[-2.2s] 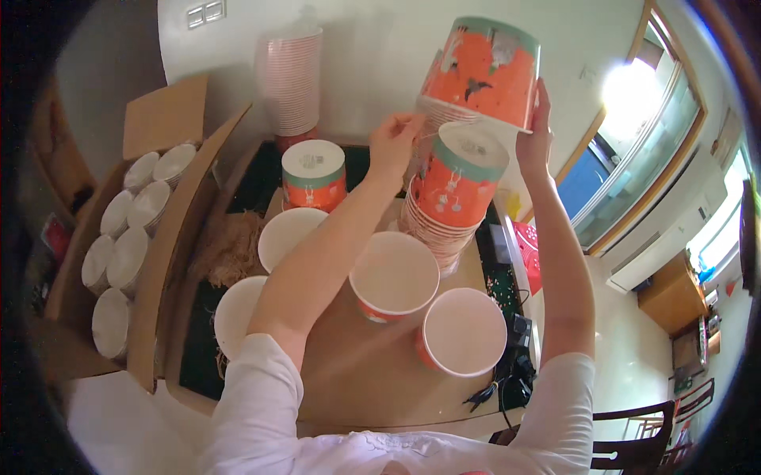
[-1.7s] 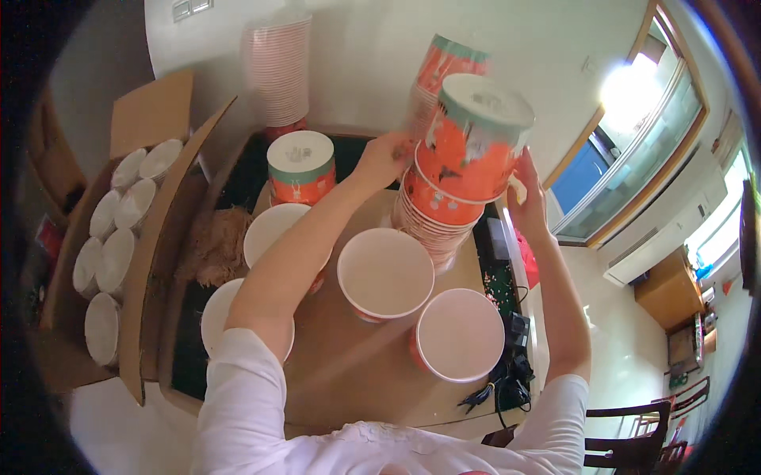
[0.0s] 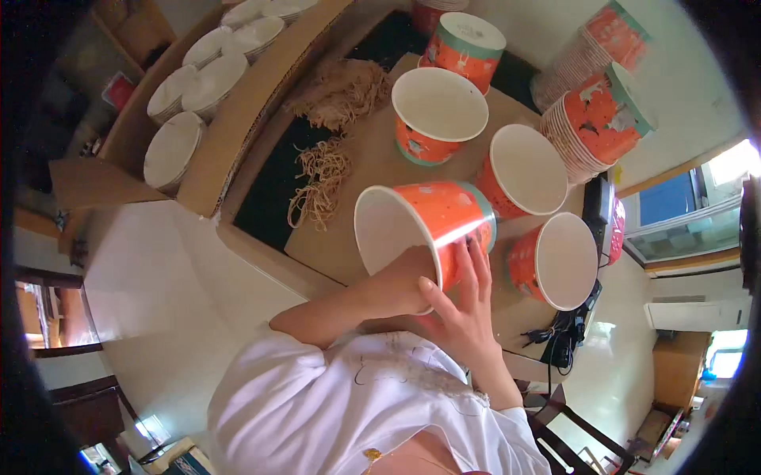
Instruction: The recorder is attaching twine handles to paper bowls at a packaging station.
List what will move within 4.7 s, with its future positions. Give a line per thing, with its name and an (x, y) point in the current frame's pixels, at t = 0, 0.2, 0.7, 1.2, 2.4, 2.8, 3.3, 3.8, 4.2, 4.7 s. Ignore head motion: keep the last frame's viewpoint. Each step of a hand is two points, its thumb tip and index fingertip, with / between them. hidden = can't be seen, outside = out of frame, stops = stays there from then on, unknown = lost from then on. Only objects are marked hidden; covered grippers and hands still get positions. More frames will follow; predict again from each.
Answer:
orange paper bowl with green base: (422, 237) (439, 232) (461, 237) (461, 237) (461, 237) (440, 283) (452, 255) (452, 255) (452, 255) (462, 245)
piece of twine: hidden hidden hidden hidden hidden (576, 365) (518, 301) (490, 303) (487, 304) (492, 293)
small tangle of twine strands: (319, 180) (319, 180) (351, 174) (342, 173) (358, 179) stops
left hand: (456, 286)/(479, 250) (417, 265)/(423, 249) (359, 192)/(359, 182) (294, 158)/(294, 159) (458, 273)/(463, 258) (384, 285)/(390, 282) (469, 290)/(489, 281) (497, 303)/(488, 297) (491, 297)/(485, 292) (452, 292)/(470, 252)
right hand: (421, 313)/(416, 282) (461, 296)/(479, 273) (490, 304)/(505, 280) (504, 308)/(511, 291) (638, 308)/(627, 311) (634, 375)/(635, 380) (516, 302)/(519, 298) (491, 307)/(495, 304) (490, 303)/(492, 300) (498, 300)/(504, 299)

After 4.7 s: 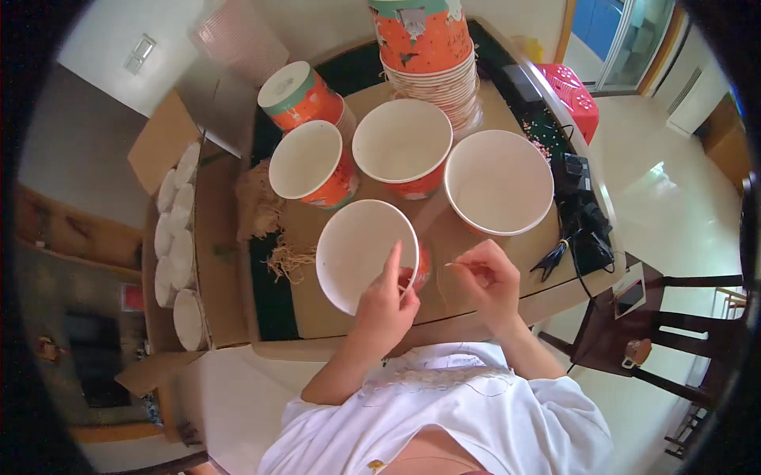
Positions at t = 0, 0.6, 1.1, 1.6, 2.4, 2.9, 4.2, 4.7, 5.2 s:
orange paper bowl with green base: (371, 258) (379, 271) (380, 269) (355, 264) stops
piece of twine: (445, 268) (416, 271) (420, 270) (427, 276) (426, 263) (433, 253) (427, 252) (430, 258) (424, 259)
left hand: (415, 290)/(402, 250) (411, 298)/(403, 265) (416, 294)/(413, 269) (409, 268)/(409, 270) (430, 267)/(422, 261) (429, 270)/(426, 265) (420, 253)/(428, 256) (420, 257)/(425, 253) (417, 261)/(421, 258)
right hand: (457, 269)/(459, 265) (423, 282)/(430, 275) (426, 281)/(431, 274) (440, 301)/(439, 284) (436, 257)/(438, 252) (442, 258)/(438, 254) (439, 266)/(428, 253) (434, 263)/(435, 260) (429, 264)/(433, 261)

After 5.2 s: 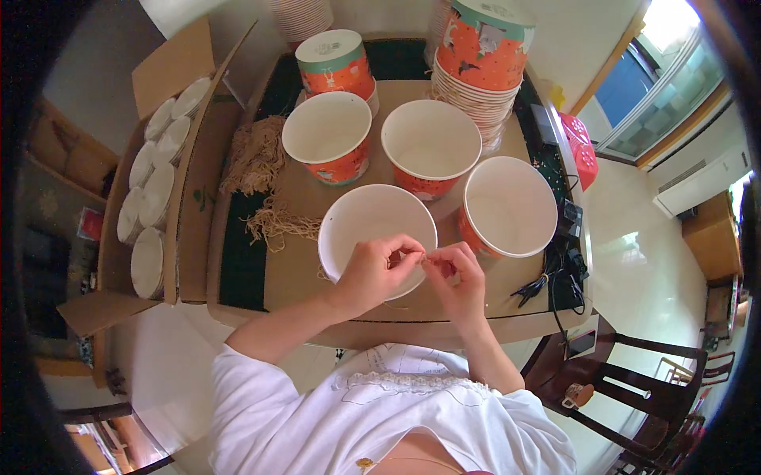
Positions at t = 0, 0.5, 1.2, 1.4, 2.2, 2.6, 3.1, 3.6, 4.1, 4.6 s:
orange paper bowl with green base: (378, 240) (378, 240) (378, 240) (378, 240) (368, 258) (397, 255) (391, 262) (375, 250) stops
piece of twine: (423, 258) (409, 255) (426, 266) (428, 266) (408, 272) (460, 289) (473, 287) (448, 299) (445, 299) (442, 296)
left hand: (417, 258)/(420, 256) (374, 213)/(377, 208) (416, 269)/(414, 264) (422, 270)/(419, 265) (393, 317)/(387, 309) (363, 309)/(363, 305) (338, 272)/(356, 257) (430, 278)/(450, 259) (443, 261)/(432, 261) (445, 261)/(437, 258)
right hand: (426, 264)/(431, 261) (431, 271)/(436, 269) (429, 273)/(433, 265) (432, 275)/(435, 267) (436, 275)/(433, 275) (580, 235)/(568, 235) (589, 243)/(577, 244) (464, 265)/(455, 261) (452, 266)/(449, 264) (453, 261)/(455, 257)

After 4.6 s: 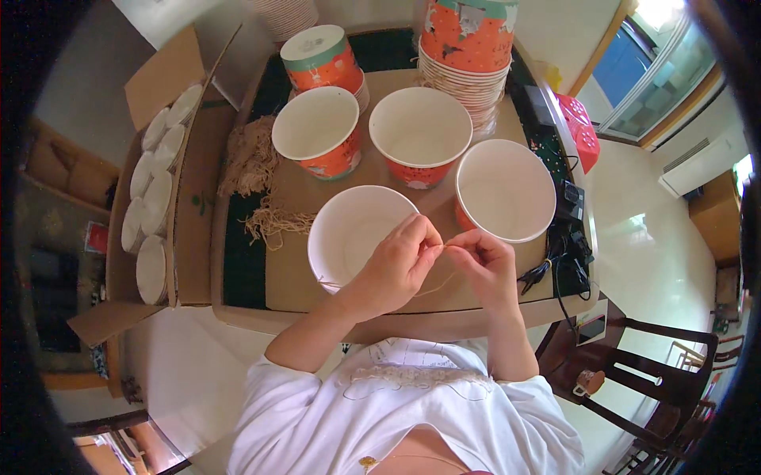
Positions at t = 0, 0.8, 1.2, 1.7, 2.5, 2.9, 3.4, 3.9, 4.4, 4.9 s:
orange paper bowl with green base: (366, 242) (362, 236) (370, 237) (371, 240) (384, 234) stops
piece of twine: (438, 286) (416, 239) (417, 246) (421, 246) (442, 258) (447, 246) (448, 242) stops
left hand: (438, 250)/(430, 247) (407, 269)/(406, 234) (406, 265)/(409, 249) (414, 255)/(416, 248) (432, 234)/(432, 239) (448, 275)/(441, 269) (443, 263)/(446, 256) (447, 239)/(448, 244) (444, 240)/(443, 241) (440, 240)/(446, 237)
right hand: (448, 249)/(450, 245) (425, 245)/(425, 238) (422, 252)/(425, 244) (425, 253)/(430, 248) (452, 249)/(452, 243) (452, 244)/(453, 240) (454, 241)/(451, 239) (458, 250)/(459, 241) (454, 250)/(451, 235) (452, 243)/(455, 239)

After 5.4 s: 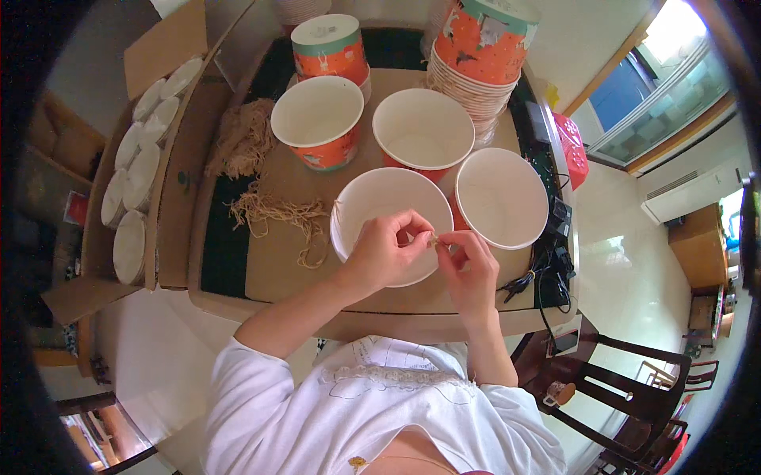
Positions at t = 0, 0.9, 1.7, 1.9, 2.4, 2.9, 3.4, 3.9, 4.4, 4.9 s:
orange paper bowl with green base: (391, 226) (391, 226) (391, 226) (391, 226) (369, 265) (363, 275) (354, 288) (391, 297) (388, 314) (389, 322)
piece of twine: (433, 241) (437, 236) (435, 234) (447, 238) (442, 255) (390, 219) (393, 237) (417, 235) (383, 253) hidden
left hand: (426, 235)/(428, 236) (432, 236)/(430, 235) (430, 229)/(426, 228) (433, 244)/(430, 240) (433, 260)/(429, 257) (356, 228)/(364, 218) (332, 231)/(330, 227) (353, 244)/(354, 250) (352, 265)/(362, 265) (359, 256)/(375, 248)
right hand: (442, 248)/(445, 240) (438, 249)/(444, 241) (441, 248)/(443, 247) (452, 245)/(452, 241) (447, 253)/(453, 240) (412, 229)/(408, 216) (410, 239)/(404, 232) (426, 241)/(423, 234) (421, 256)/(415, 266) (437, 290)/(423, 264)

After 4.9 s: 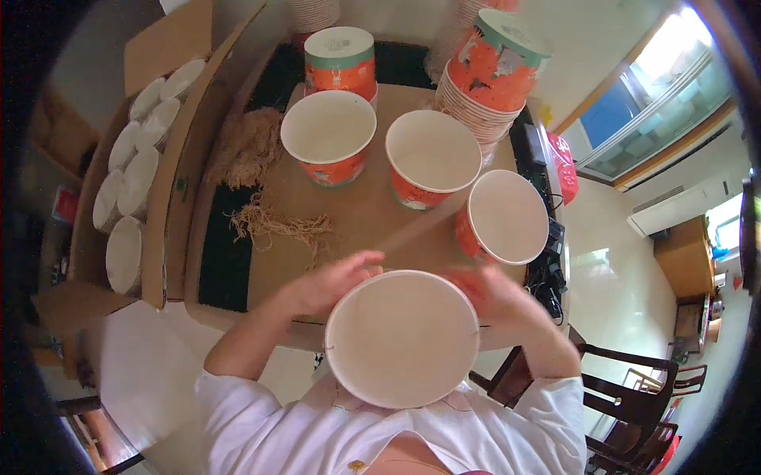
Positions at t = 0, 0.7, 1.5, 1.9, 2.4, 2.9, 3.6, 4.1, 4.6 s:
orange paper bowl with green base: (402, 337) (523, 26) (504, 68) stops
orange paper bowl with green base: (504, 217) (504, 217) (507, 222) (452, 241) (442, 244) stops
piece of twine: hidden hidden hidden hidden (290, 175) (343, 154) (407, 262) (441, 318) (364, 320)
small tangle of twine strands: (277, 223) (277, 223) (277, 223) (277, 223) (300, 205) (295, 226) stops
left hand: (374, 274)/(386, 266) (517, 18)/outside (381, 138)/(383, 113) (330, 251)/(328, 245) (298, 146)/(298, 147) (326, 148)/(323, 141) (363, 336)/(367, 326) (436, 323)/(432, 314) (433, 327)/(429, 323)
right hand: (447, 307)/(433, 282) (568, 47)/(569, 19) (487, 264)/(497, 262) (433, 295)/(435, 286) (433, 297)/(431, 287) (344, 161)/(340, 149) (522, 299)/(515, 302) (454, 321)/(453, 312) (438, 330)/(441, 325)

